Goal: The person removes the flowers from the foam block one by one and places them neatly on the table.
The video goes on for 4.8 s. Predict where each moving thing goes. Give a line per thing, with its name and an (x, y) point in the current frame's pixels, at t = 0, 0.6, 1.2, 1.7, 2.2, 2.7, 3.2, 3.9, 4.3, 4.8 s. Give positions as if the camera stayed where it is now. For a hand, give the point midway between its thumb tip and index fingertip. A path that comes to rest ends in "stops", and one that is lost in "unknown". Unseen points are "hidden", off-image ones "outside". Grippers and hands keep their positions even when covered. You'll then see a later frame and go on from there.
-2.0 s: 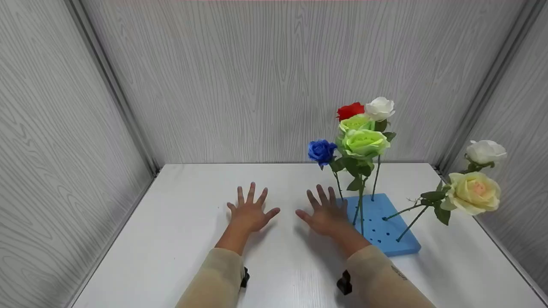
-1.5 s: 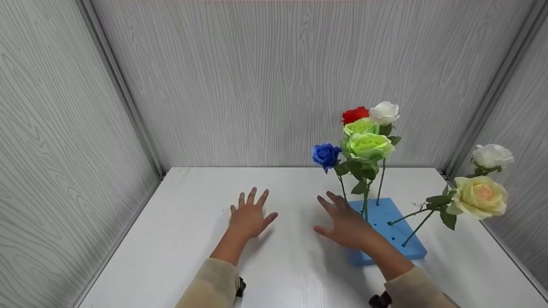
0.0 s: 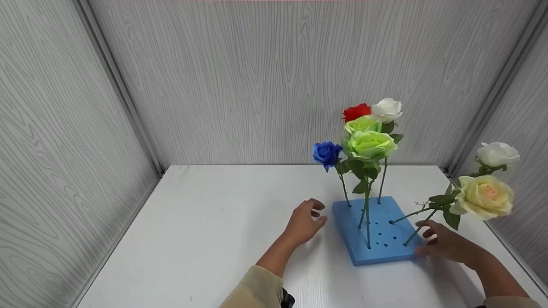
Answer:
blue rose: (337, 166) (337, 166) (337, 166) (337, 166) (338, 169) (340, 172) (340, 171) (325, 156) stops
left hand: (321, 208) (335, 199) (340, 194) (342, 191) (343, 192) (344, 192) (343, 191) (338, 183) (334, 183) (330, 187)

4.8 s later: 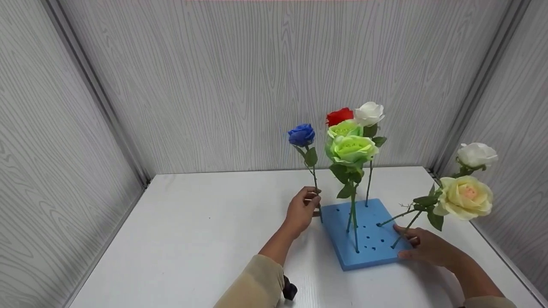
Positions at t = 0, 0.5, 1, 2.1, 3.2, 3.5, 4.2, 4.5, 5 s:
blue rose: (310, 158) (309, 166) (307, 172) (302, 195) (303, 212) stops
left hand: (317, 191) (314, 200) (310, 205) (302, 224) (304, 236) (304, 238) (303, 237) (310, 233) (327, 222)

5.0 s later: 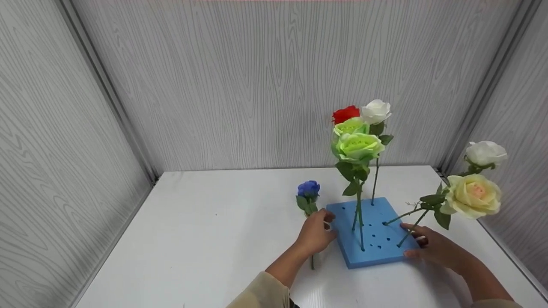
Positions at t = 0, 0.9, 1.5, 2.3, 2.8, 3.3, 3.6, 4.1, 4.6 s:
light green rose: (360, 174) (360, 174) (359, 174) (356, 170) (350, 165) (343, 160) (337, 160) (321, 162) (310, 160)
left hand: (332, 220) (348, 214) (352, 214) (352, 211) (350, 208) (347, 206) (343, 206) (331, 208) (321, 206)

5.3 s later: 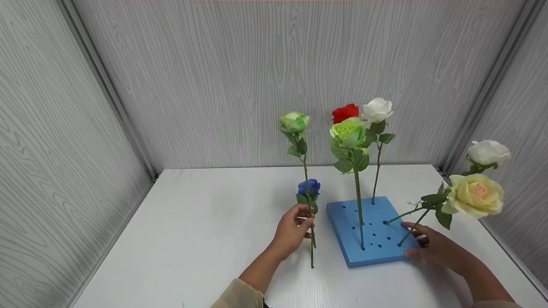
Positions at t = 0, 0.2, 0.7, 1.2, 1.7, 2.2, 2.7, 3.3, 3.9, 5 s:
light green rose: (305, 166) (302, 168) (299, 170) (294, 177) (292, 185) (291, 192) (289, 200) (288, 208) stops
left hand: (310, 211) (307, 214) (302, 216) (296, 219) (292, 223) (290, 226) (289, 229) (287, 232) (287, 234) (286, 237)

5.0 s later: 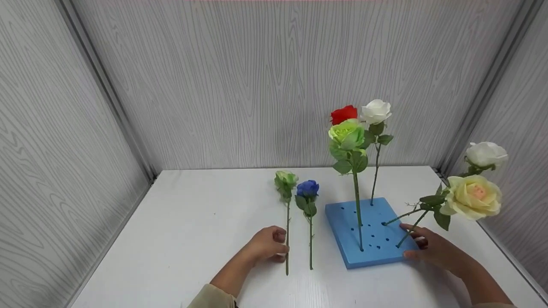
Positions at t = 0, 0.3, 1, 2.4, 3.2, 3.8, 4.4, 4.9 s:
red rose: (354, 171) (354, 171) (354, 171) (354, 171) (354, 171) (350, 170) (343, 171) (340, 169)
left hand: (284, 238) (285, 236) (305, 225) (347, 224) (355, 226) (356, 227) (355, 223) (354, 219)

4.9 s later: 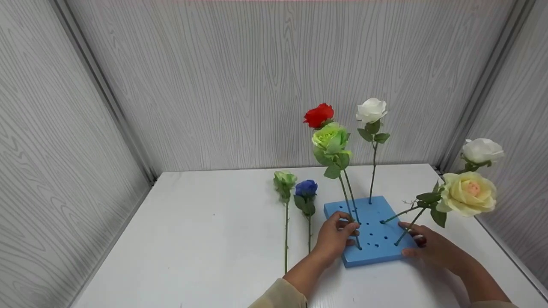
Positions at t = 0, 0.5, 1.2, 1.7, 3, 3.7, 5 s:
red rose: (338, 169) (336, 166) (338, 166) (335, 169) (322, 176) (309, 179) (296, 186)
left hand: (352, 218) (349, 213) (344, 209) (339, 208) (322, 217) (309, 218) (296, 222)

